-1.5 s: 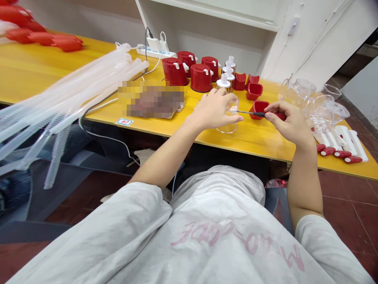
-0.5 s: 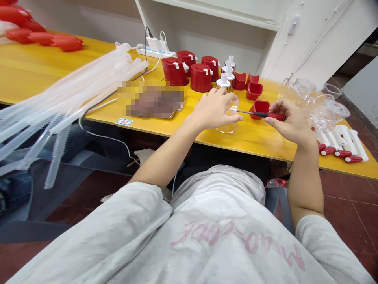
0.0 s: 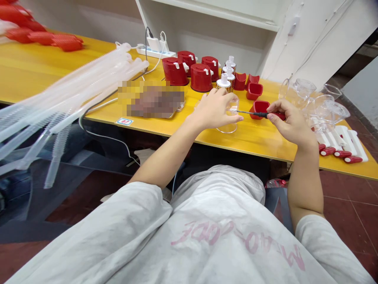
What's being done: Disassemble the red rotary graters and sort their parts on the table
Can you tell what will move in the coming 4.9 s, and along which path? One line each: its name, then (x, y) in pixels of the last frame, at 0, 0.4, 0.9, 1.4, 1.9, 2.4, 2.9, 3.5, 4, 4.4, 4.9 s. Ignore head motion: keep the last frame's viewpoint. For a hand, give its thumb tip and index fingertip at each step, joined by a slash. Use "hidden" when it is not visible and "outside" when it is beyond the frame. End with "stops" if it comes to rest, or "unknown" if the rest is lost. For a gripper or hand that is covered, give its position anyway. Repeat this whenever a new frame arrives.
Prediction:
right hand: (264, 116)/(267, 113) (262, 121)/(270, 115) (263, 117)/(268, 112) (263, 116)/(265, 115) (261, 120)/(270, 115) (263, 120)/(270, 115) (261, 123)/(263, 113) (262, 119)/(260, 115) (260, 122)/(257, 114) (261, 123)/(258, 116) (261, 124)/(256, 118)

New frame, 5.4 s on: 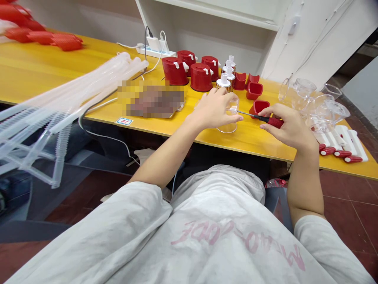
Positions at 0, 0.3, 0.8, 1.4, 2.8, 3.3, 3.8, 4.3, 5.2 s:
right hand: (260, 126)/(256, 118) (262, 121)/(257, 115) (261, 123)/(255, 119) (260, 125)/(255, 118) (265, 119)/(264, 111) (264, 119)/(266, 114) (264, 120)/(265, 114) (262, 124)/(260, 115) (264, 125)/(264, 118)

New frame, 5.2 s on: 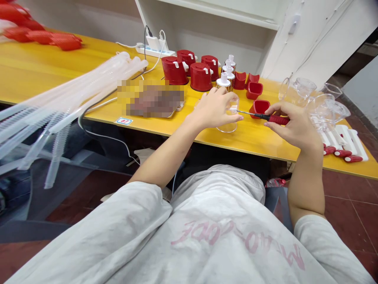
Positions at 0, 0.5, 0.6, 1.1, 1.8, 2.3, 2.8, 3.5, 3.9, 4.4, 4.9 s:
right hand: (264, 124)/(264, 117) (263, 123)/(266, 117) (263, 124)/(266, 117) (264, 119)/(267, 115) (264, 117)/(266, 113) (266, 117)/(267, 113) (264, 117)/(266, 114) (262, 120)/(267, 115) (262, 120)/(262, 115) (264, 114)/(260, 110) (263, 117)/(261, 115)

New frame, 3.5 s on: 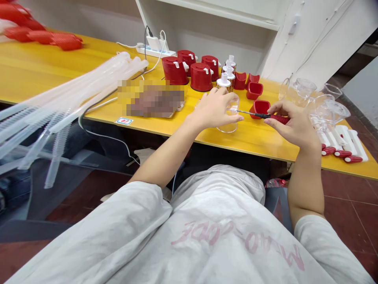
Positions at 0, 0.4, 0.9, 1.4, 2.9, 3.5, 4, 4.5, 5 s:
red and black screwdriver: (261, 116) (262, 114) (261, 111) (261, 115) (261, 115) (262, 115) (263, 115) (279, 111) (285, 107)
right hand: (262, 120)/(267, 115) (262, 121)/(262, 115) (264, 114)/(261, 110) (263, 117)/(262, 115) (264, 121)/(267, 117) (266, 122)/(268, 118) (268, 123)/(269, 118) (279, 120)/(283, 112) (287, 117)/(290, 110)

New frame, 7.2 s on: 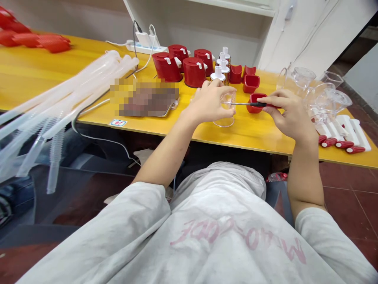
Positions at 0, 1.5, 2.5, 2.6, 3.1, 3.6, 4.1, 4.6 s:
red and black screwdriver: (256, 104) (258, 110) (281, 102) (280, 103) (282, 106) (279, 109) (295, 88) (297, 101)
left hand: (232, 113)/(235, 92) (232, 112)/(235, 94) (233, 113)/(234, 94) (232, 113)/(234, 95) (233, 114)/(234, 95) (233, 113)/(234, 94) (233, 112)/(235, 91) (255, 113)/(259, 90)
right hand: (264, 107)/(253, 103) (260, 117)/(254, 111) (280, 108)/(279, 105) (281, 110)/(279, 109) (281, 105)/(281, 110) (276, 107)/(274, 110) (298, 94)/(293, 92) (298, 106)/(294, 104)

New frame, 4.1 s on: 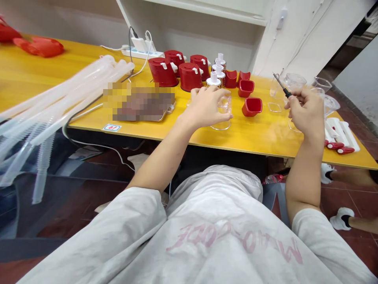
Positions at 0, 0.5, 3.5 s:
red and black screwdriver: (287, 93) (290, 105) (326, 113)
left hand: (229, 116)/(230, 96) (250, 117)/(253, 95) (248, 103)/(255, 101)
right hand: (290, 98)/(286, 97) (290, 110)/(287, 108) (333, 117)/(321, 116)

